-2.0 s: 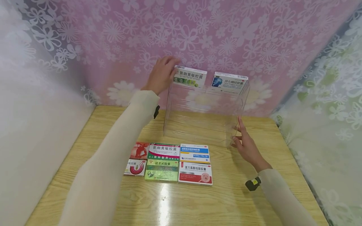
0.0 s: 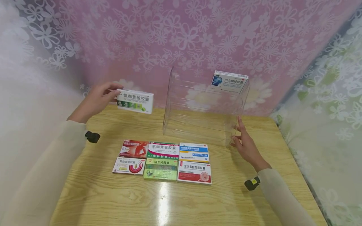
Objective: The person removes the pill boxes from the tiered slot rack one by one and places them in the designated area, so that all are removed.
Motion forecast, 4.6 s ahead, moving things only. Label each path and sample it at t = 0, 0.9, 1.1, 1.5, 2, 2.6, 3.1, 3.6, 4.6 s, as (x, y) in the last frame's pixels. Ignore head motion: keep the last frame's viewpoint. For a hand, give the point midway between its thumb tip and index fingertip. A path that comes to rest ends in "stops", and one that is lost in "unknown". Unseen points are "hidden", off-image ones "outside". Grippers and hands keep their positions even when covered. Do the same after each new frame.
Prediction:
white and green pill box: (135, 102) (103, 145) (104, 145) (105, 145) (108, 146) stops
left hand: (126, 90) (100, 134) (101, 135) (102, 135) (107, 127) (150, 96) (184, 84) (210, 77) (219, 71)

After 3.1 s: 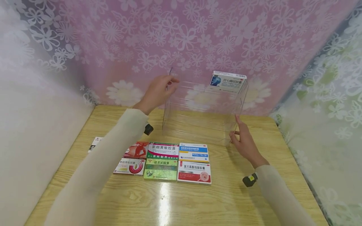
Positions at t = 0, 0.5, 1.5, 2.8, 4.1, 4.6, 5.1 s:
white and blue pill box with head picture: (228, 82) (228, 82) (227, 80) (137, 94) (93, 160) (97, 163) (98, 163)
left hand: (183, 85) (209, 77) (218, 72) (126, 83) (89, 147) (92, 152) (92, 152)

